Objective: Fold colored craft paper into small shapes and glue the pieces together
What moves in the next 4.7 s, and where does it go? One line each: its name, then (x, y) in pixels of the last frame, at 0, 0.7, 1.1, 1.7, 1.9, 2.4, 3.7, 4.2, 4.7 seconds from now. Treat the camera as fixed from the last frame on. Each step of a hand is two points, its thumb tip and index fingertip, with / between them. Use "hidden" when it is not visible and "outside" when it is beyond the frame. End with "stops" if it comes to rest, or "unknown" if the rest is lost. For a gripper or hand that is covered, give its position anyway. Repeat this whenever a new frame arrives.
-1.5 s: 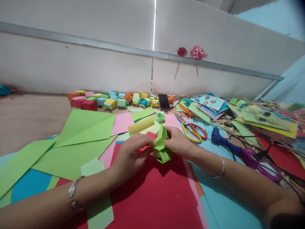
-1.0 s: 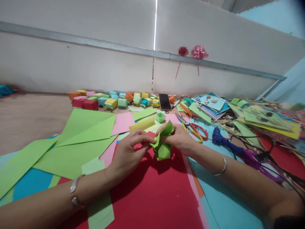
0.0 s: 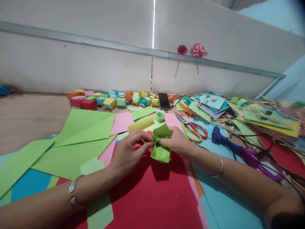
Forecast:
green folded paper box: (162, 144) (161, 149) (160, 150) (162, 150) (163, 151) hidden (152, 130) stops
left hand: (151, 143)/(151, 143) (154, 146)/(152, 145) (153, 145)/(150, 148) (155, 150)/(154, 151) (153, 150)/(151, 152) unknown
right hand: (156, 143)/(155, 139) (160, 145)/(155, 142) (159, 145)/(154, 142) (159, 146)/(155, 145) (158, 146)/(155, 147) (155, 131)/(157, 125) (154, 142)/(149, 141) stops

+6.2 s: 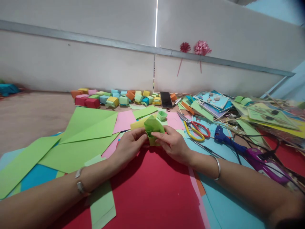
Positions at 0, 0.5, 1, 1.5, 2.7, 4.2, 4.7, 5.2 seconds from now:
green folded paper box: (154, 130) (151, 127) (152, 128) (153, 130) (153, 137) (156, 140) (157, 143) (155, 148)
left hand: (155, 134)/(157, 134) (152, 129)/(153, 131) (152, 130)/(154, 131) (151, 135)/(156, 136) (152, 144)/(156, 140) (154, 138)/(156, 142) (155, 140)/(152, 149) (152, 146)/(152, 146)
right hand: (157, 139)/(149, 135) (156, 139)/(159, 131) (157, 138)/(157, 129) (158, 138)/(154, 132) (153, 145)/(150, 146) (162, 141)/(163, 142) (158, 145)/(160, 145) (160, 146)/(163, 145)

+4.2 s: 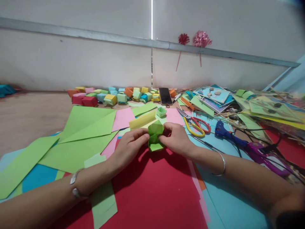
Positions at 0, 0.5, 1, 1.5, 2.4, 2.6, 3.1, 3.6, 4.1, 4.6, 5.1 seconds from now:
green folded paper box: (155, 137) (157, 140) (155, 145) (156, 149) (157, 151) (159, 152) (153, 158) (153, 152) (153, 163) (152, 156) (155, 156)
left hand: (153, 135)/(155, 139) (154, 137)/(152, 145) (151, 143)/(152, 143) (148, 146)/(152, 145) (157, 143)/(155, 139) (158, 145)/(157, 140) (149, 159)/(162, 147) (152, 140)/(158, 133) (156, 134)/(162, 155) (151, 130)/(163, 147) (153, 131)/(165, 154)
right hand: (162, 138)/(163, 138) (158, 141)/(159, 141) (160, 143)/(162, 141) (163, 144)/(163, 143) (157, 147)/(158, 145) (162, 145)/(161, 145) (159, 151)/(156, 153) (157, 145)/(153, 148) (152, 149)/(158, 156) (156, 146)/(154, 149) (159, 145)/(158, 150)

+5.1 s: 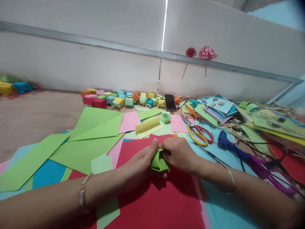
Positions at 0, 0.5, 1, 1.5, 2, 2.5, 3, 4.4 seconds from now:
green folded paper box: (159, 161) (150, 147) (151, 151) (151, 152) (150, 154) (157, 142) (162, 142) (175, 203)
left hand: (160, 137)/(169, 160) (147, 131)/(156, 139) (153, 134)/(162, 140) (151, 134)/(162, 141) (151, 134)/(163, 142) (144, 128)/(149, 130) (159, 145)/(161, 143) (170, 188)/(169, 203)
right hand: (163, 150)/(162, 155) (157, 152)/(155, 148) (156, 152)/(153, 159) (155, 154)/(153, 162) (150, 159)/(149, 161) (158, 143)/(158, 143) (187, 123)/(181, 128) (176, 189)/(171, 198)

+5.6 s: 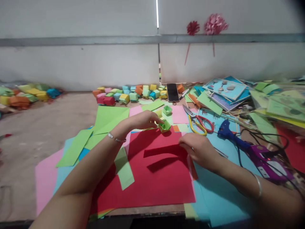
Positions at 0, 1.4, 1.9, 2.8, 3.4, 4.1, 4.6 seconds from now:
pale green paper strip: (124, 169) (125, 165) (123, 165) (166, 158) (159, 154) (159, 159) (160, 161)
red paper strip: (164, 151) hidden hidden (178, 144) stops
left hand: (156, 124)/(162, 124) (123, 190)/(128, 179) (105, 194)/(107, 181) (157, 163)/(154, 168) (153, 151)/(153, 155) (149, 153)/(151, 158) (148, 152)/(148, 159)
right hand: (181, 142)/(179, 147) (122, 146)/(124, 145) (119, 150)/(120, 150) (178, 146)/(173, 146) (175, 151)/(174, 154) (173, 149)/(172, 155) (174, 148)/(176, 157)

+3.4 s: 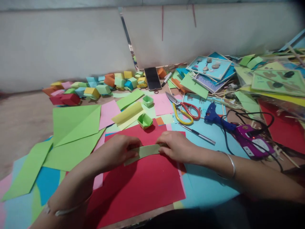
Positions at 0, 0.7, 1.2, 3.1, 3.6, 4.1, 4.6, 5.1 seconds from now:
pale green paper strip: (144, 153) (141, 156) (141, 158) (144, 159) (145, 157) stops
left hand: (133, 153)/(134, 158) (130, 156)/(133, 160) (129, 155)/(130, 163) (134, 161)/(135, 170) (134, 160)/(136, 167) (132, 162)/(138, 170) (132, 163)/(137, 170) (131, 171)/(140, 174)
right hand: (160, 147)/(159, 151) (158, 146)/(157, 152) (157, 145)/(162, 153) (154, 152)/(162, 158) (155, 151)/(162, 157) (157, 150)/(163, 157) (156, 152)/(161, 157) (160, 158)/(164, 163)

